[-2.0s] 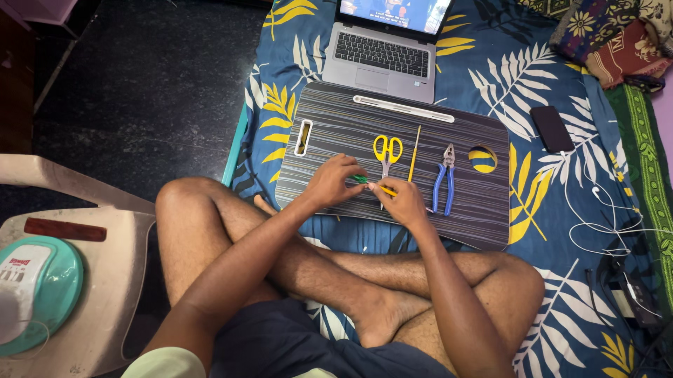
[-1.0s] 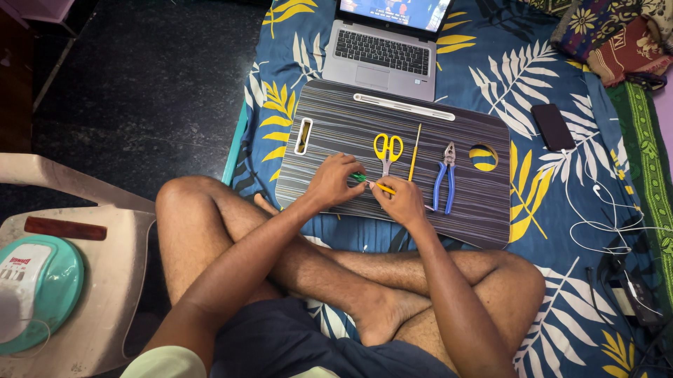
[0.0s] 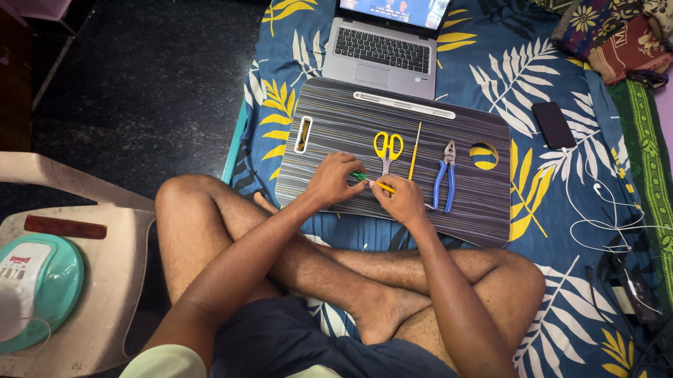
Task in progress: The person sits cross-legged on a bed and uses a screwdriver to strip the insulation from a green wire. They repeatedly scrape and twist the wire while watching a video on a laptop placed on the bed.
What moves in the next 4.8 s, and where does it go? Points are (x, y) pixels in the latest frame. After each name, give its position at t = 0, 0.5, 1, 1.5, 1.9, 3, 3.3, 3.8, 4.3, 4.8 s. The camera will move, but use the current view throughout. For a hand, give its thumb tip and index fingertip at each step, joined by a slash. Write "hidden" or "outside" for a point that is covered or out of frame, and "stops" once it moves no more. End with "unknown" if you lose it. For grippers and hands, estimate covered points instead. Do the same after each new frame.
green screwdriver handle: (357, 175) (358, 175) (357, 175) (318, 134) (344, 190) (341, 166) (336, 161) (349, 175) (356, 155) (344, 162)
screwdriver shaft with yellow sleeve: (385, 187) (385, 187) (389, 186) (434, 172) (397, 176) (360, 167) (361, 165) (366, 165) (378, 179) (380, 156)
left hand: (365, 184)/(361, 172) (364, 184)/(361, 171) (365, 184)/(362, 173) (327, 130)/(328, 137) (356, 179)/(366, 176) (362, 166)/(365, 167) (359, 160)/(363, 161) (369, 181)/(366, 181) (363, 176)/(369, 164) (356, 144)/(365, 146)
right hand: (371, 185)/(376, 184) (371, 185)/(376, 184) (371, 185)/(383, 186) (419, 165)/(418, 176) (398, 167)/(390, 169) (368, 194)/(369, 184) (377, 187)/(378, 181) (360, 195)/(357, 186) (390, 174)/(373, 174) (379, 176)/(377, 172)

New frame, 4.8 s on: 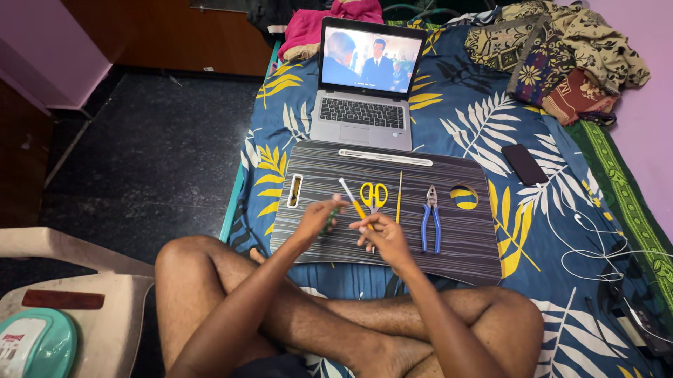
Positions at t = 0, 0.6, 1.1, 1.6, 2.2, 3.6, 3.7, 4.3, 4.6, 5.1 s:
green screwdriver handle: (330, 219) (326, 230) (320, 223) (323, 229) (313, 220) (326, 227) (326, 226) (326, 220) (322, 245) (334, 231)
screwdriver shaft with yellow sleeve: (361, 212) (351, 216) (352, 210) (364, 211) (346, 218) (379, 215) (377, 217) (389, 216) (356, 219) (353, 217)
left hand: (339, 203)/(347, 204) (341, 212)/(342, 217) (325, 202)/(335, 209) (334, 206)/(341, 217) (317, 195)/(327, 205) (345, 221)/(349, 228) (346, 226)/(347, 231) (342, 218)/(343, 221) (347, 223)/(350, 227) (352, 237)/(353, 234)
right hand: (362, 230)/(360, 227) (373, 227)/(376, 224) (396, 213)/(391, 214) (395, 210)/(388, 209) (374, 232)/(371, 233) (399, 209)/(393, 211) (396, 210)/(390, 211) (376, 220)/(379, 208) (354, 244)/(352, 209) (362, 239)/(358, 209)

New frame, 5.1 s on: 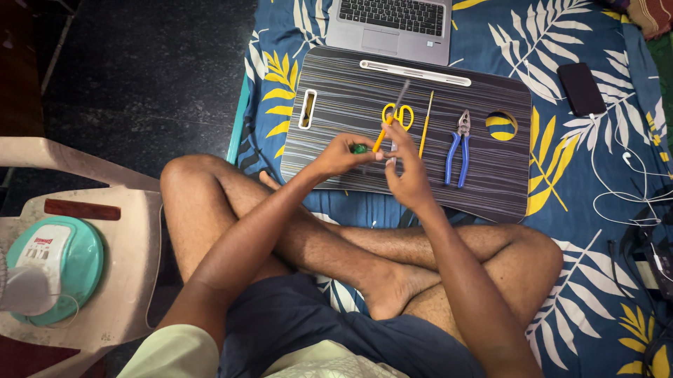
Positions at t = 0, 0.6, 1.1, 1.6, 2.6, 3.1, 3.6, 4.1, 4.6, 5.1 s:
green screwdriver handle: (359, 149) (354, 140) (359, 164) (345, 170) (349, 142) (339, 158) (342, 166) (359, 156) (357, 147) (354, 149)
screwdriver shaft with yellow sleeve: (384, 133) (379, 155) (403, 136) (382, 154) (407, 160) (411, 136) (422, 134) (432, 135) (429, 136) (423, 149)
left hand: (379, 158)/(381, 154) (369, 143)/(372, 121) (380, 146)/(378, 165) (376, 149)/(384, 151) (371, 139)/(366, 150) (365, 125)/(362, 144) (375, 137)/(370, 153) (381, 155)/(378, 164) (377, 153)/(376, 155) (373, 158)/(372, 154)
right hand: (391, 161)/(391, 124) (382, 161)/(376, 153) (398, 147)/(399, 138) (380, 160)/(382, 151) (392, 162)/(396, 152) (418, 143)/(435, 125) (426, 129)/(417, 130) (437, 127)/(424, 135) (425, 131)/(415, 135) (400, 144)/(389, 149)

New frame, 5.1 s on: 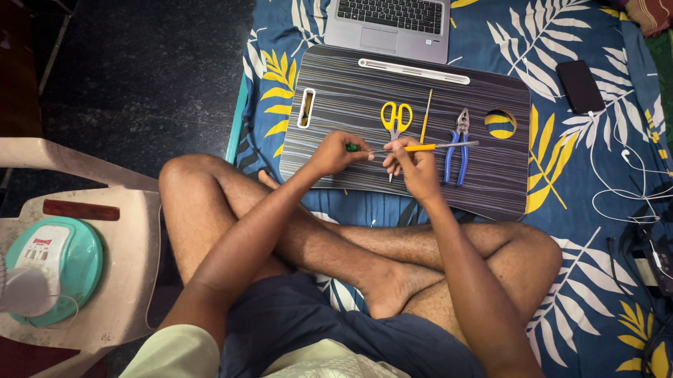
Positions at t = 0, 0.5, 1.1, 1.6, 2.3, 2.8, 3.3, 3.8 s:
green screwdriver handle: (352, 148) (353, 148) (353, 149) (354, 150) (349, 142) (351, 143) (346, 135) (333, 139)
screwdriver shaft with yellow sleeve: (421, 148) (415, 149) (413, 147) (413, 147) (413, 138) (420, 138) (405, 134) (379, 145)
left hand: (372, 157)/(370, 153) (371, 158)/(368, 153) (370, 159)/(366, 154) (374, 159)/(370, 154) (369, 146)/(364, 132) (372, 148)/(367, 133) (366, 135)/(367, 139) (355, 116)/(353, 127)
right hand: (398, 143)/(387, 148) (400, 141)/(389, 148) (398, 142)/(387, 148) (400, 142)/(389, 148) (389, 155)/(400, 122) (420, 133)/(409, 130) (446, 128)/(430, 130) (400, 163)/(395, 164)

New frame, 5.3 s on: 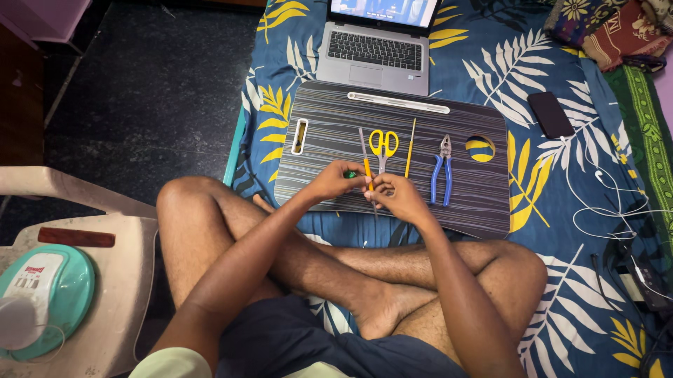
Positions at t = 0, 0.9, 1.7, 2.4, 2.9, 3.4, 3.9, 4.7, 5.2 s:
left hand: (369, 179)/(371, 180) (365, 167)/(368, 166) (365, 166)/(365, 167) (366, 166)/(368, 167) (366, 173)/(372, 167) (367, 171)/(368, 169) (366, 170)/(370, 166) (363, 179)/(372, 171) (355, 169)/(360, 157)
right hand: (367, 193)/(367, 188) (374, 183)/(373, 180) (381, 174)/(380, 170) (371, 186)/(371, 182) (373, 182)/(374, 170) (370, 185)/(368, 179) (370, 185)/(373, 181) (379, 178)/(375, 167) (365, 187)/(362, 191)

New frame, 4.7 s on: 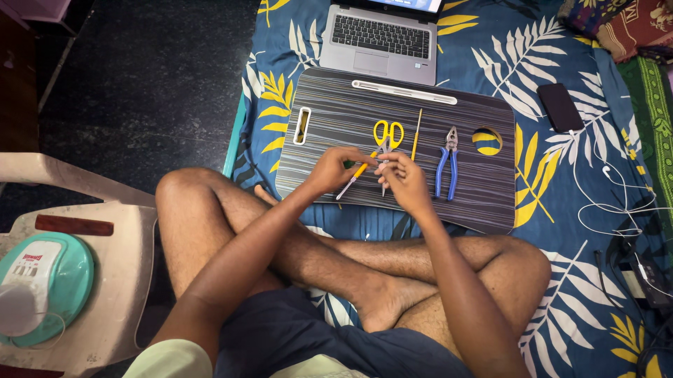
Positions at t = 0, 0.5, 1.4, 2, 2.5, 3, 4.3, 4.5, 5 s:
green screwdriver handle: (349, 164) (348, 162) (337, 150) (332, 148) (331, 147) (331, 154) (334, 148) stops
left hand: (366, 170)/(375, 162) (358, 160)/(363, 148) (354, 145)/(357, 133) (357, 149)/(354, 131) (356, 150)/(346, 120) (357, 149)/(354, 145) (359, 152)/(359, 142) (358, 149)/(357, 140) (356, 146)/(352, 144)
right hand: (382, 169)/(378, 158) (367, 179)/(364, 182) (383, 169)/(382, 167) (377, 176)/(378, 170) (376, 176)/(380, 166) (373, 179)/(379, 170) (369, 183)/(375, 176) (368, 185)/(373, 176) (373, 179)/(375, 173)

